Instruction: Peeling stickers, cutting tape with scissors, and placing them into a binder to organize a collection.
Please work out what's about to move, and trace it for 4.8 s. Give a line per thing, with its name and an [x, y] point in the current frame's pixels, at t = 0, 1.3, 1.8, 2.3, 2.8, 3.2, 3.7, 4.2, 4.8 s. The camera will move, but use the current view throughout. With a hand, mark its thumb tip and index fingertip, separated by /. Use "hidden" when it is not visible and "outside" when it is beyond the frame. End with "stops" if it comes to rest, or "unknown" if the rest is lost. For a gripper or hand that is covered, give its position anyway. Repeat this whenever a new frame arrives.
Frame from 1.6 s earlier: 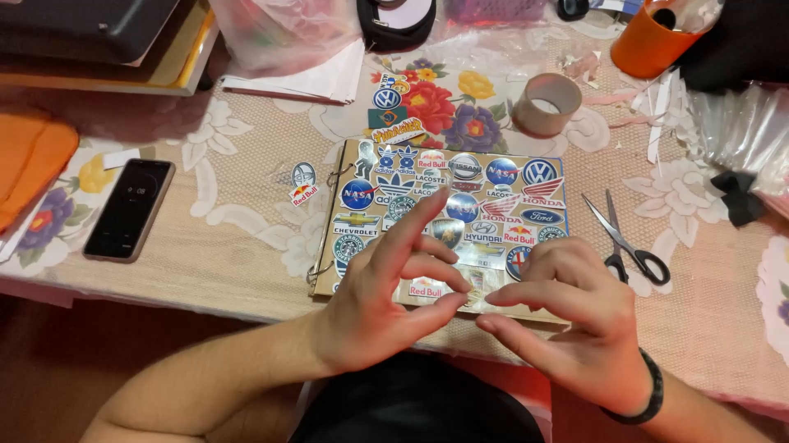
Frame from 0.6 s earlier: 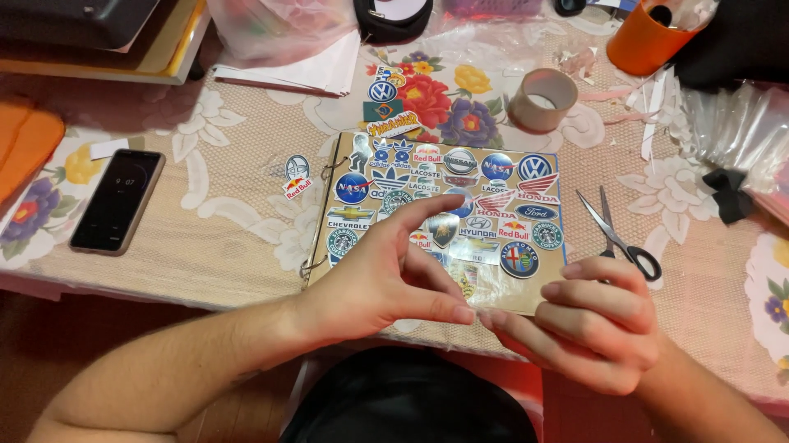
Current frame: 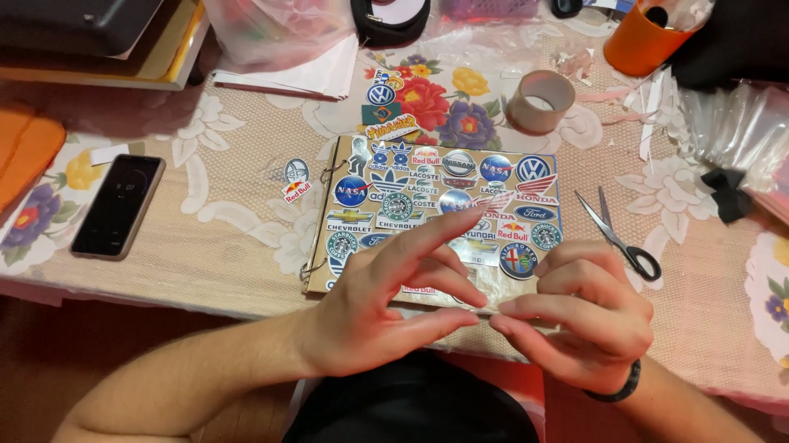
black-handled scissors: [613, 237] [608, 241] [602, 259] [473, 314] [468, 308] [485, 322] [472, 331] [524, 326] [597, 231]
small piece of clear tape: [485, 314] [460, 260] [452, 259] [458, 266] [453, 263] [419, 250] [442, 268] [410, 257] hidden
left hand: [476, 322]/[473, 210] [452, 271]/[423, 195] [443, 270]/[409, 196] [452, 277]/[411, 198] [448, 270]/[408, 198] [417, 250]/[421, 206] [441, 271]/[451, 227] [410, 259]/[400, 208] [251, 257]/[171, 205]
right hand: [493, 316]/[509, 305] [619, 277]/[626, 251] [592, 294]/[602, 259] [443, 350]/[462, 317] [440, 331]/[461, 319] [501, 383]/[471, 351] [491, 387]/[456, 359] [538, 385]/[504, 345] [577, 224]/[585, 206]

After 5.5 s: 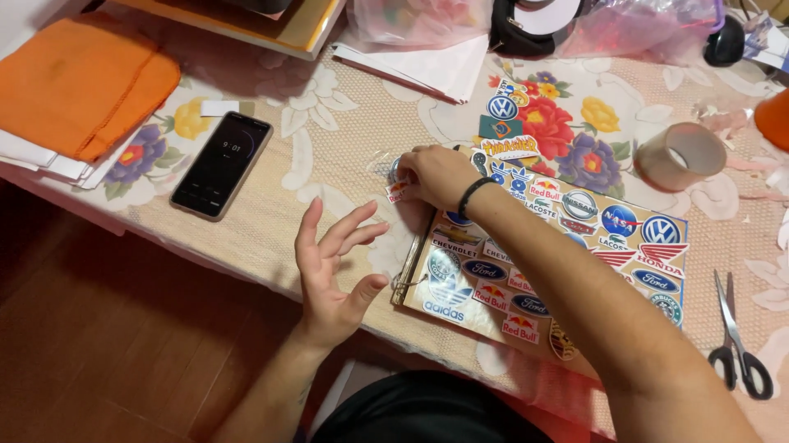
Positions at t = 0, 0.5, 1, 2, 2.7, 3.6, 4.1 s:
Red Bull sticker: [399, 191] [464, 272] [583, 357] [521, 331] [487, 322] [493, 323] [496, 324]
small piece of clear tape: hidden [454, 354] outside [489, 370] [475, 373] [500, 353] hidden
left hand: [386, 285]/[311, 202] [448, 359]/[397, 267] outside/[576, 368] [488, 374]/[445, 252] [476, 381]/[460, 277] [504, 349]/[491, 266] [429, 202]/[404, 131]
right hand: [404, 196]/[405, 178] [508, 287]/[476, 274] [614, 375]/[589, 347] [533, 338]/[535, 317] [499, 318]/[509, 305] [512, 365]/[506, 346] [555, 374]/[562, 345]

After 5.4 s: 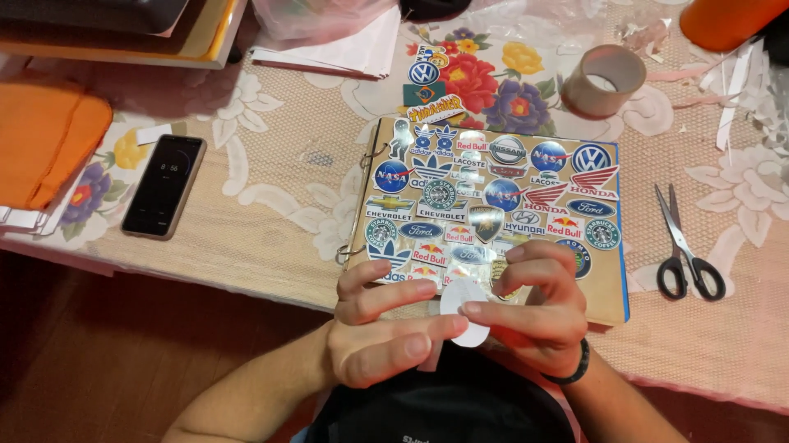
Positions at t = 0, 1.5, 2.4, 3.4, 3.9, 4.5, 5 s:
oval Toyota sticker: [465, 313] [509, 294] [542, 285] [539, 287] [543, 280] stops
small strip of clear tape: [430, 354] [444, 211] [517, 234] [512, 231] [553, 294] [532, 283] [520, 297]
left hand: [433, 357]/[417, 343] [480, 282]/[445, 219] [502, 291]/[518, 230] [499, 290]/[516, 227] [515, 328]/[535, 298] [511, 324]/[526, 284] [485, 285]/[494, 298]
right hand: [496, 319]/[470, 306] [546, 322]/[573, 280] [562, 285]/[567, 267] [537, 287]/[569, 279] [580, 289]/[558, 262] [545, 296]/[545, 294] [554, 286]/[537, 288]

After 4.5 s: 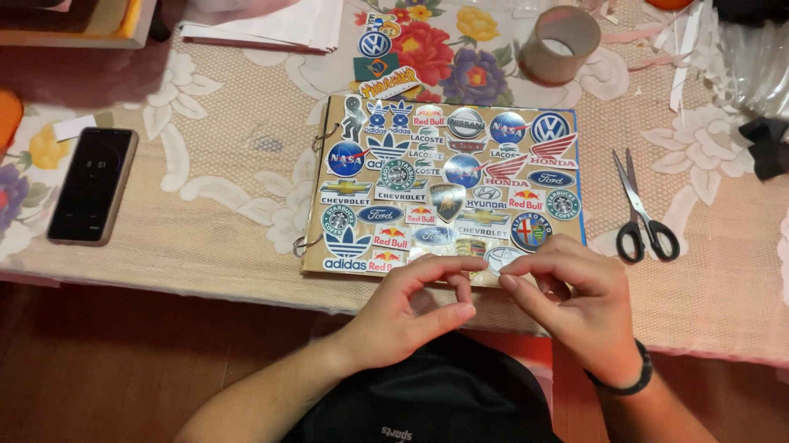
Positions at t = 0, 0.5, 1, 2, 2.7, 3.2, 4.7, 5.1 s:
small strip of clear tape: [492, 266] [479, 282] [491, 294] [498, 292] [489, 288] [494, 294] [522, 303] [520, 298]
left hand: [472, 309]/[487, 266] [440, 274]/[448, 288] [473, 289]/[485, 320] [478, 321]/[490, 309] [479, 284]/[486, 213] [481, 292]/[499, 219] [522, 310]/[515, 302] [518, 306]/[521, 286]
right hand: [505, 278]/[505, 276] [514, 266]/[498, 269] [520, 282]/[513, 300] [519, 287]/[505, 287] [494, 307]/[500, 280] [507, 295]/[507, 284] [520, 305]/[536, 297] [522, 298]/[534, 293]

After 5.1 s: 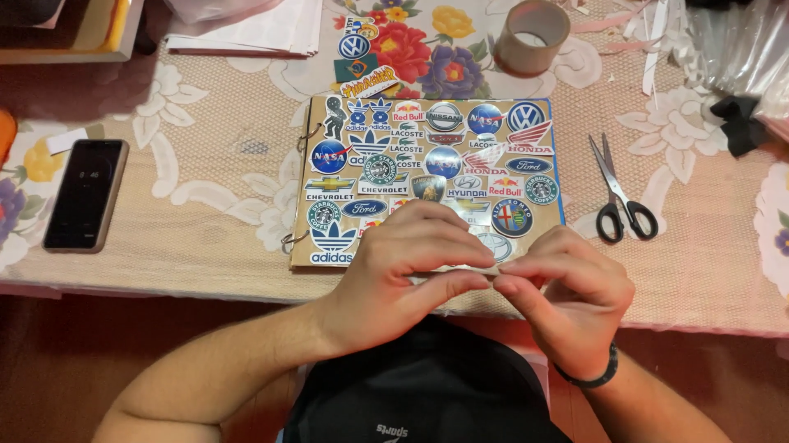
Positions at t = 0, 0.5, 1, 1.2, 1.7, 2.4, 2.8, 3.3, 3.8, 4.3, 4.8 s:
black-handled scissors: [615, 188] [615, 188] [609, 193] [618, 187] [514, 306] [516, 300] [512, 316] [492, 316] [628, 189] [623, 170] [623, 170]
small strip of clear tape: [492, 276] [498, 226] [488, 240] [491, 242] [505, 249] [487, 241] [456, 227] hidden hidden hidden hidden
left hand: [487, 282]/[490, 263] [492, 229]/[495, 225] [481, 241]/[487, 240] [483, 244]/[487, 242] [494, 255]/[504, 247] [481, 247]/[494, 243] [456, 231]/[475, 232] [479, 233]/[481, 243] [294, 101]/[297, 95] [255, 56]/[271, 72] [261, 60]/[274, 76]
right hand: [496, 277]/[507, 271] [636, 234]/[646, 162] [613, 227]/[623, 201] [621, 213]/[631, 187] [473, 335]/[500, 311] [475, 321]/[497, 315] [542, 379]/[498, 360] [527, 371]/[484, 357] [626, 222]/[631, 188] [388, 74]/[381, 64] [355, 52]/[353, 28]

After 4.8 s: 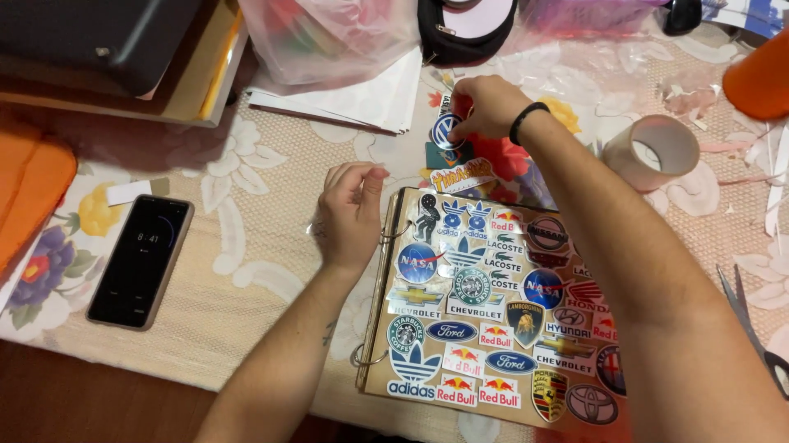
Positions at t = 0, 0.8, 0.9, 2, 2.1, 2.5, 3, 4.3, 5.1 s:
round blue Volkswagen sticker: [449, 132] outside outside [704, 395] [684, 412] [661, 415] [650, 395] [683, 418] [683, 418]
left hand: [380, 169]/[385, 181] outside outside [420, 324]/[416, 314] [391, 317]/[388, 309] [369, 312]/[361, 309] [366, 316]/[361, 316] [575, 404]/[573, 384] [474, 197]/[463, 149]
right hand: [454, 138]/[455, 111] outside outside [728, 402]/[704, 375] [704, 416]/[690, 378] [676, 415]/[676, 385] [653, 394]/[673, 372] outside [698, 267]/[726, 258]

